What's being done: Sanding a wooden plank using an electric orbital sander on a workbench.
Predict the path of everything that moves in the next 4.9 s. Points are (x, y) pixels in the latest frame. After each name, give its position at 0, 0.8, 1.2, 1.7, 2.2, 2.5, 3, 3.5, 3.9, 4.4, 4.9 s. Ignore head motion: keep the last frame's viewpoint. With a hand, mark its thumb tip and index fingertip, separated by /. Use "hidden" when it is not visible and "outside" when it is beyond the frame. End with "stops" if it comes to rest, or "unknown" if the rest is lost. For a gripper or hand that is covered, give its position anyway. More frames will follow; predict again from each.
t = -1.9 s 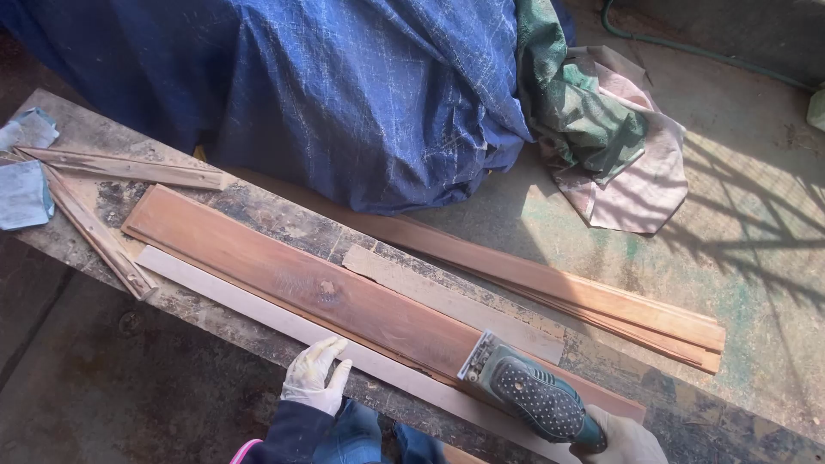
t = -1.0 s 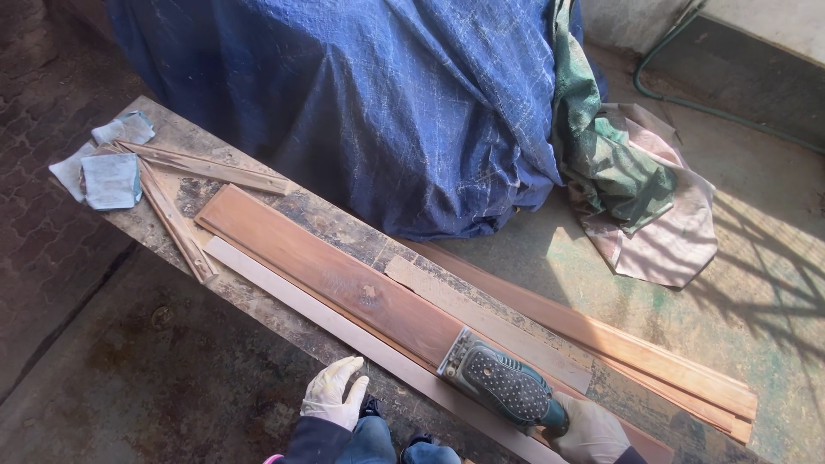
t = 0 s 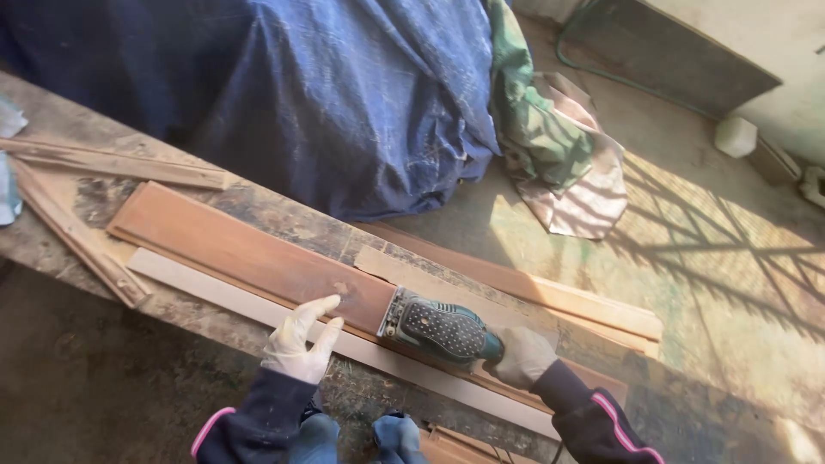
teal electric orbital sander: (440, 329) (448, 324) (434, 317) (401, 301) (371, 285) (348, 269) (304, 247) (262, 218) (224, 201) (190, 183) (197, 188)
left hand: (338, 323)/(333, 299) (457, 290)/(443, 298) (432, 272)/(421, 284) (395, 256)/(386, 270) (362, 238)/(354, 253) (337, 222)/(329, 238) (289, 197)/(286, 215) (251, 169)/(254, 186) (213, 151)/(217, 167) (179, 135)/(185, 150) (185, 140)/(190, 155)
right hand: (492, 369)/(485, 343) (479, 358)/(478, 338) (461, 346)/(462, 329) (431, 333)/(431, 316) (400, 317)/(402, 299) (376, 301)/(380, 286) (335, 277)/(344, 264) (287, 248)/(295, 231) (250, 227)/(260, 217) (213, 209)/(226, 199) (216, 216)/(233, 204)

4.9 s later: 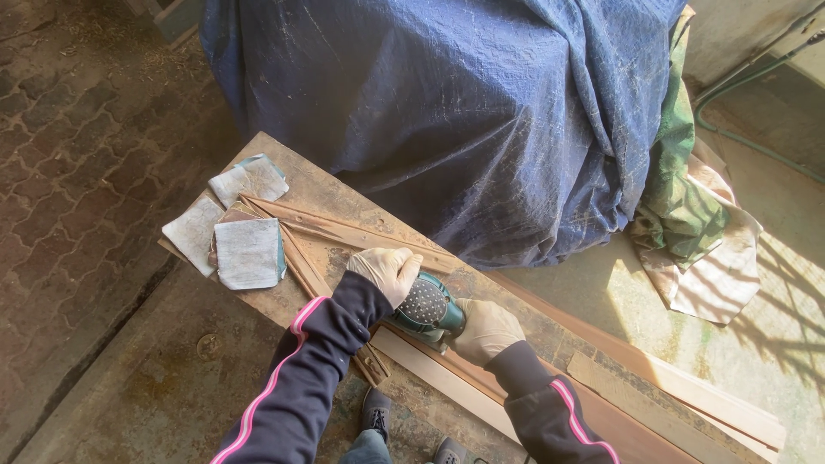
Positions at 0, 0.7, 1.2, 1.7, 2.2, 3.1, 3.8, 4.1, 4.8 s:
teal electric orbital sander: (420, 303) (489, 354) (548, 398) (608, 433) outside outside outside outside outside
left hand: (418, 255)/(410, 263) (492, 308)/(476, 318) (555, 354)/(538, 362) (616, 389)/(596, 396) (693, 428)/(670, 433) outside outside outside (691, 444)/(665, 446)
right hand: (442, 338)/(450, 320) (517, 391)/(520, 372) (571, 433)/(569, 410) outside/(628, 446) outside outside outside outside outside

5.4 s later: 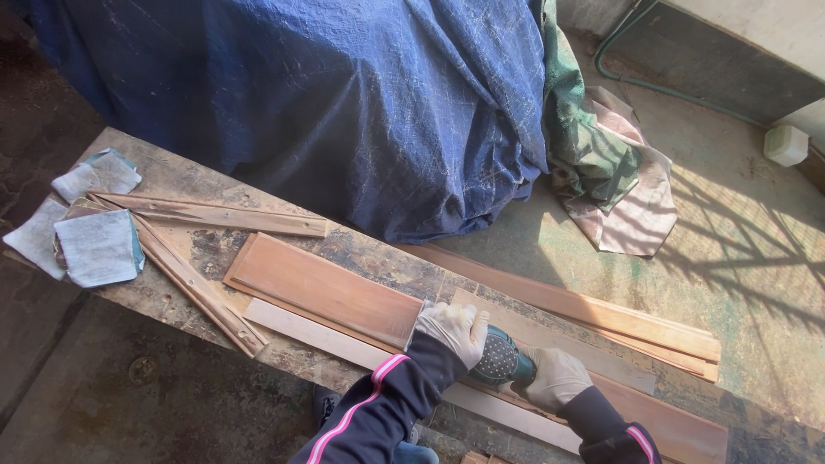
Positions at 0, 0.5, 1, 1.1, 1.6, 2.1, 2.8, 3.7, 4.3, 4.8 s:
teal electric orbital sander: (489, 354) (459, 344) (421, 328) (411, 324) (368, 307) (310, 281) (263, 263) (454, 342) (637, 398) (689, 436)
left hand: (484, 314)/(471, 324) (452, 301)/(440, 312) (411, 282)/(402, 293) (402, 277)/(393, 290) (362, 260)/(358, 268) (302, 223)/(305, 236) (251, 226)/(268, 224) (444, 291)/(441, 294) (633, 348)/(613, 353) (695, 389)/(673, 399)
right hand: (511, 388)/(517, 368) (477, 376)/(488, 359) (447, 357)/(455, 342) (439, 353)/(449, 339) (394, 336)/(391, 306) (345, 308)/(343, 290) (305, 296)/(313, 288) (504, 375)/(500, 364) (671, 432)/(664, 413) outside/(694, 425)

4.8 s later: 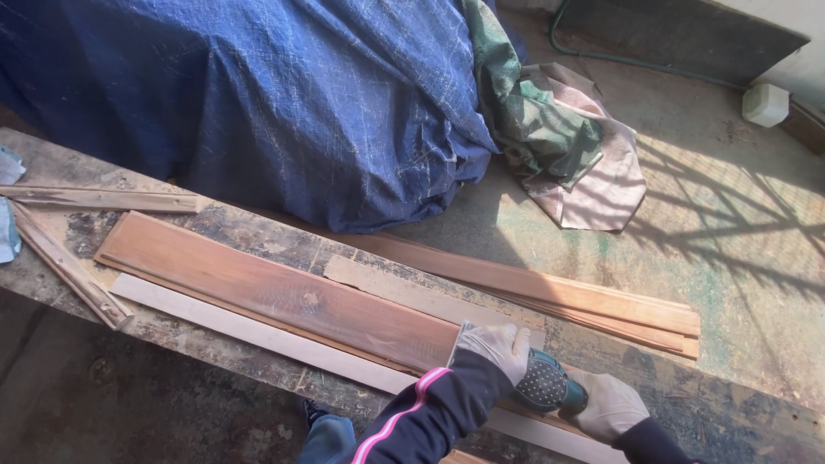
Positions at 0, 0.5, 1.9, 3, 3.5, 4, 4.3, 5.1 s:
teal electric orbital sander: (532, 382) (515, 385) (439, 353) (344, 325) (310, 315) (264, 297) (237, 280) (159, 247)
left hand: (526, 332)/(514, 345) (508, 334)/(498, 348) (424, 306)/(419, 314) (329, 277)/(327, 292) (291, 264)/(290, 279) (244, 247)/(248, 259) (225, 232)/(231, 243) (146, 200)/(162, 207)
right hand: (563, 415)/(553, 375) (545, 420)/(550, 401) (469, 383)/(470, 363) (371, 357)/(382, 338) (338, 346)/(350, 326) (292, 328)/(305, 310) (254, 309)/(267, 292) (179, 274)/(198, 265)

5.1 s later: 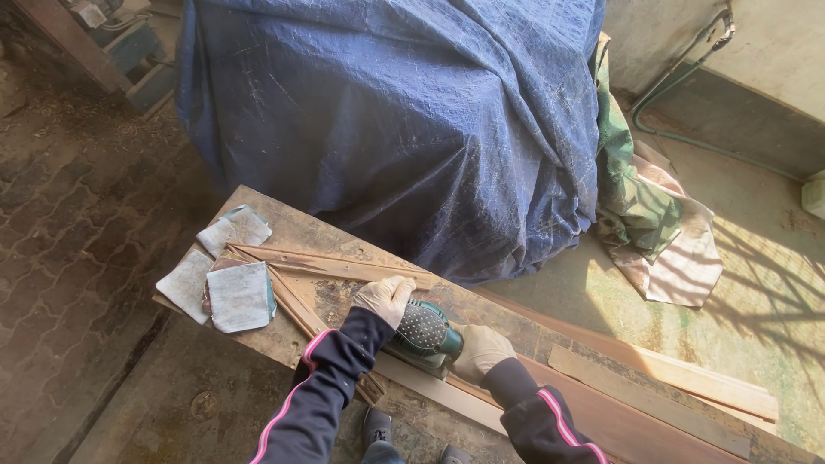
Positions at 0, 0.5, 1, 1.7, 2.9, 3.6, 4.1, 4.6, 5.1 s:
teal electric orbital sander: (419, 330) (395, 308) (439, 314) (568, 364) (605, 407) (554, 395) (513, 367) (439, 319) (383, 298)
left hand: (411, 281)/(410, 284) (382, 260)/(383, 264) (434, 267)/(431, 268) (569, 315)/(556, 323) (602, 350)/(590, 349) (544, 339)/(537, 342) (502, 313)/(496, 318) (426, 266)/(422, 272) (368, 250)/(371, 258)
right hand: (449, 364)/(456, 351) (421, 338)/(428, 328) (464, 348)/(468, 336) (590, 402)/(590, 381) (631, 451)/(634, 435) (584, 434)/(582, 418) (543, 407)/(540, 387) (468, 355)/(475, 341) (410, 330)/(415, 315)

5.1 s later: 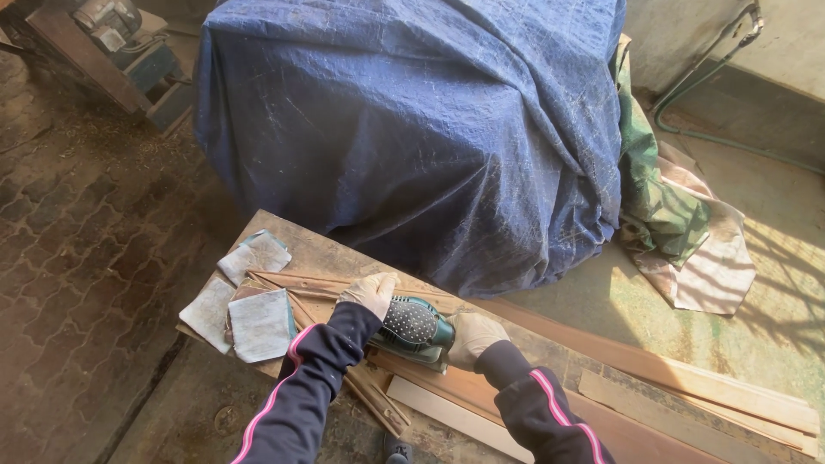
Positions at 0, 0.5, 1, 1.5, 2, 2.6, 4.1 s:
teal electric orbital sander: (409, 325) (438, 332) (440, 333) (438, 338) (542, 376) (623, 420) (431, 356)
left hand: (393, 276)/(394, 283) (423, 279)/(423, 285) (425, 282)/(426, 284) (418, 285)/(418, 288) (523, 314)/(520, 318) (617, 367)/(606, 368) (413, 293)/(412, 307)
right hand: (438, 359)/(441, 342) (469, 368)/(471, 351) (474, 369)/(472, 353) (466, 376)/(473, 360) (568, 416)/(567, 396) outside/(640, 439) (463, 387)/(473, 377)

